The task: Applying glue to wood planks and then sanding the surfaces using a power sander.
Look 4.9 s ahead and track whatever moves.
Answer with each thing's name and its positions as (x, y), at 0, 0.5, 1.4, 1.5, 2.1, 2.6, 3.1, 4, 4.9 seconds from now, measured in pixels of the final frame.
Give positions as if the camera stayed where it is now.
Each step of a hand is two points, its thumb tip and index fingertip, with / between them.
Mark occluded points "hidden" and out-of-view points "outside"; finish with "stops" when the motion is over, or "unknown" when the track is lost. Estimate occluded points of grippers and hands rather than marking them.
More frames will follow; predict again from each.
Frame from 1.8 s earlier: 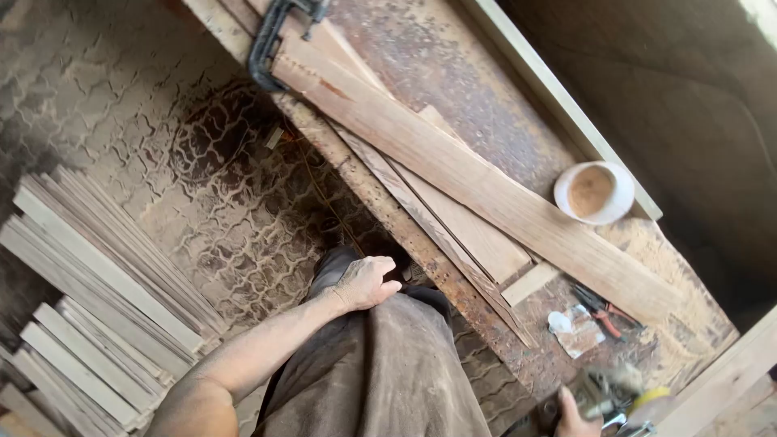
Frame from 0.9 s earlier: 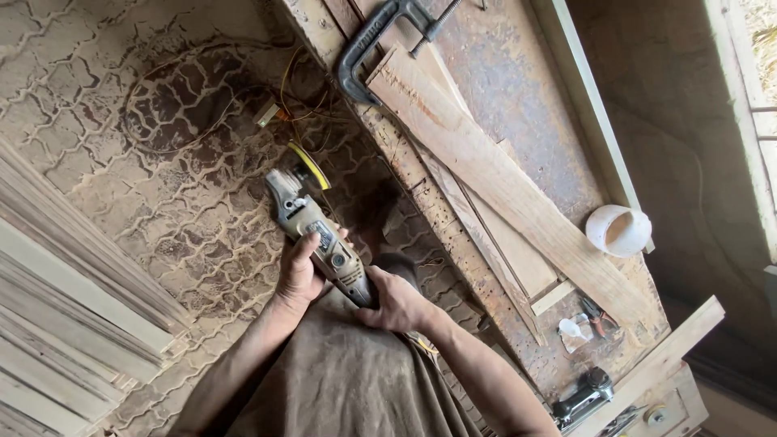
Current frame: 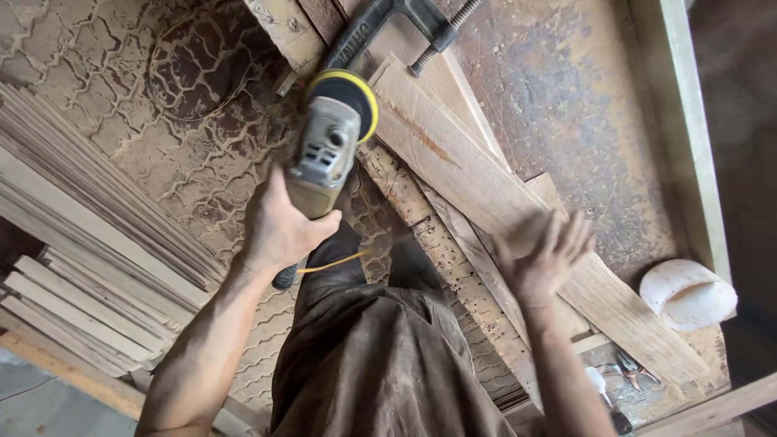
angle grinder with yellow sanding pad: (321, 168) (355, 139) (378, 156) (350, 142) (340, 113) (366, 101) (446, 193) (218, 245) outside
left hand: (333, 210)/(292, 160) (350, 206)/(321, 164) (356, 219)/(335, 179) (343, 208)/(316, 167) (334, 181)/(290, 125) (341, 174)/(313, 120) (408, 249)/(401, 201) (276, 237)/(224, 159) outside
right hand: (487, 242)/(553, 209) (507, 239)/(560, 209) (505, 236)/(559, 206) (506, 237)/(559, 206) (505, 237)/(559, 207) (506, 237)/(561, 206) (505, 236)/(559, 206) (408, 273)/(441, 225) outside

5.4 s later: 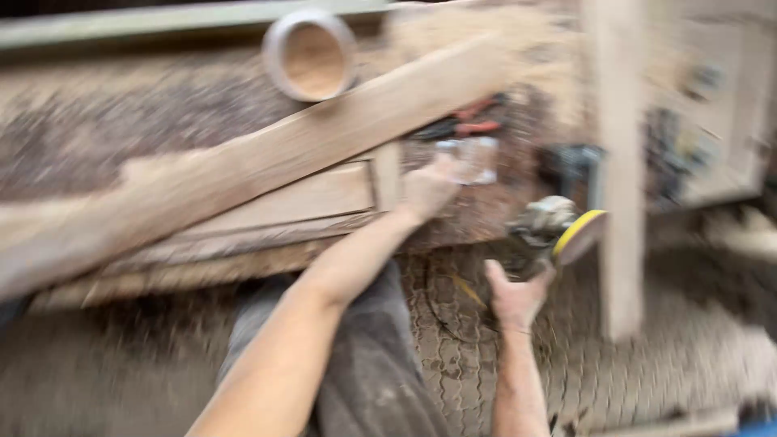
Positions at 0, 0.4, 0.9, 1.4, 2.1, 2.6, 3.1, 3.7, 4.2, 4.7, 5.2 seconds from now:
angle grinder with yellow sanding pad: (534, 243) (500, 201) (439, 220) stops
small white glue bottle: (447, 158) (337, 222) (64, 311) (10, 305) (44, 296) (96, 275) (71, 288) (10, 307) (15, 314) (42, 360) (38, 388)
left hand: (454, 174)/(456, 173) (352, 225)/(341, 220) (60, 311)/(72, 310) outside/(22, 302) (32, 296)/(56, 297) (89, 277)/(110, 280) (65, 289)/(80, 295) (2, 308)/(21, 312) (18, 319)/(30, 317) (43, 359)/(52, 358) (39, 388)/(48, 389)
right hand: (493, 260)/(537, 253) (482, 220)/(533, 208) (427, 239)/(460, 211) (210, 211)/(211, 142) (212, 210)/(216, 141) (204, 214)/(209, 144) (207, 214)/(214, 143) (210, 211)/(216, 140) (277, 98)/(284, 91) (361, 41)/(369, 38) (41, 266)/(37, 265)

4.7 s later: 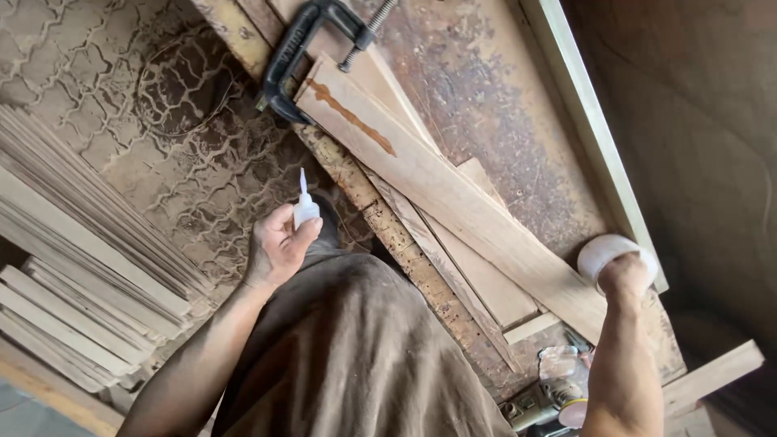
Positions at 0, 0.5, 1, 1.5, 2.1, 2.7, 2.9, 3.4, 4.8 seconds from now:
small white glue bottle: (306, 211) (262, 201) (194, 176) (197, 157) (268, 135) (320, 137) (306, 125) (296, 121) (491, 119)
black C-clamp: (289, 51) (289, 51) (289, 51) (289, 51) (289, 51) (289, 51) (289, 51) (289, 51) (264, 59)
left hand: (316, 220)/(313, 219) (255, 201)/(251, 203) (178, 170)/(181, 171) (185, 154)/(187, 157) (254, 130)/(245, 137) (308, 133)/(303, 143) (296, 121)/(287, 133) (286, 116)/(282, 127) (341, 27)/(324, 23)
right hand: (615, 260)/(617, 260) (364, 142)/(365, 140) (278, 142)/(312, 93) (260, 133)/(303, 77) (285, 163)/(294, 129) (339, 238)/(348, 236) (335, 230)/(346, 227) (341, 225)/(353, 222) (461, 209)/(477, 194)

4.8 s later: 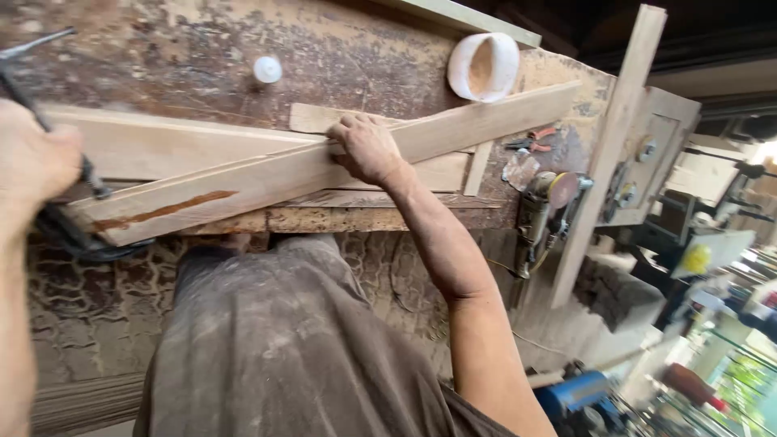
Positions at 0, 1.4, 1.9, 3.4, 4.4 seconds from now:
small white glue bottle: (267, 70) (267, 70) (267, 70) (221, 195) (60, 261)
black C-clamp: (55, 218) (58, 169) outside stops
long wooden plank with brown crack: (352, 158) (334, 139) stops
left hand: (69, 130)/(54, 142) (124, 263)/(105, 274) (56, 253)/(45, 264) (231, 191)/(225, 191) (69, 261)/(54, 258)
right hand: (331, 159)/(330, 135) (310, 177)/(316, 159) (335, 227)/(346, 237) (383, 102)/(375, 99) (118, 257)/(88, 184)

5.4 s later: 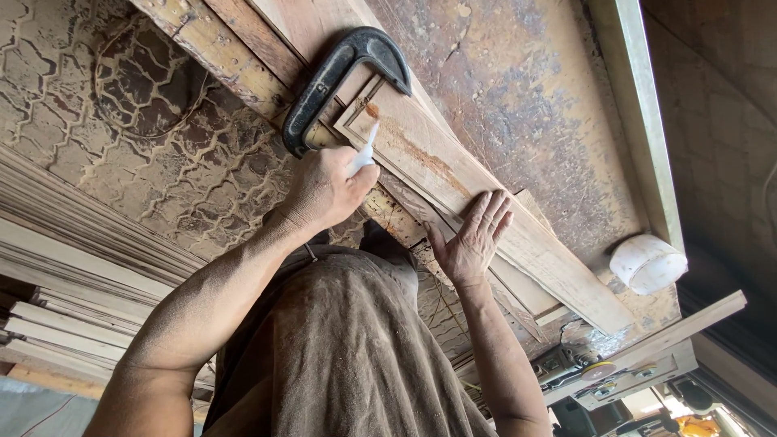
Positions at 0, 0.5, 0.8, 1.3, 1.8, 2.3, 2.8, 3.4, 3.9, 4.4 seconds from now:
small white glue bottle: (362, 160) (417, 199) (442, 216) (468, 241) (536, 197) (548, 156) stops
black C-clamp: (323, 83) (323, 83) (323, 83) (323, 83) (323, 83) (314, 87) (296, 69) (337, 56) outside hidden
left hand: (372, 164)/(355, 179) (429, 206)/(407, 215) (452, 225)/(429, 230) (474, 251)/(459, 259) (430, 261)/(413, 275) (317, 214)/(293, 190) (232, 171)/(265, 204) (209, 111)/(204, 116) outside (327, 126)/(299, 130)
right hand: (427, 224)/(491, 192) (451, 238)/(512, 211) (468, 251)/(529, 230) (502, 276)/(542, 260) (525, 203)/(538, 192) (485, 221)/(523, 190) (470, 229)/(519, 186) (464, 235)/(518, 209) (430, 290)/(424, 299) (418, 321)/(432, 316)

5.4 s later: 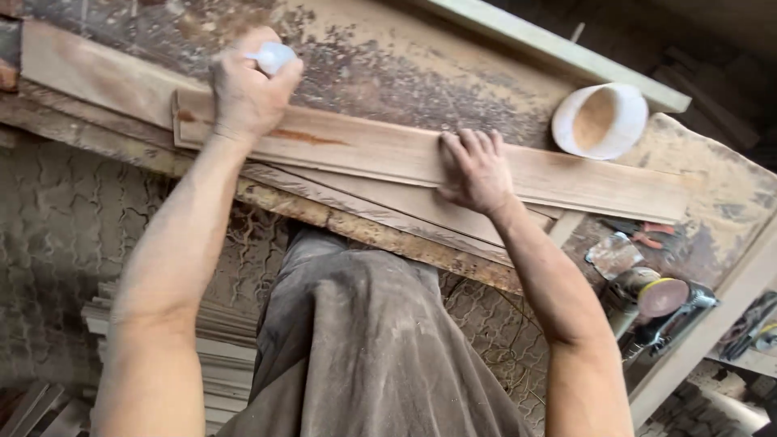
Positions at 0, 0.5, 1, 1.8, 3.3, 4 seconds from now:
angle grinder with yellow sanding pad: (625, 310) (625, 310) (625, 310) (628, 284) hidden hidden
small white glue bottle: (274, 57) (164, 44) (347, 19) (337, 27) (344, 23) (245, 127)
long wooden plank with brown crack: (431, 158) (407, 113) (368, 112) (412, 100) stops
left hand: (290, 58)/(281, 61) (183, 44)/(173, 51) (355, 29)/(347, 17) (317, 249)/(303, 258) (372, 39)/(350, 12) (277, 129)/(274, 136)
right hand: (440, 196)/(446, 134) (412, 157)/(435, 90) (379, 149)/(404, 86) (596, 301)/(639, 314) (606, 111)/(613, 108) (595, 119)/(604, 123)

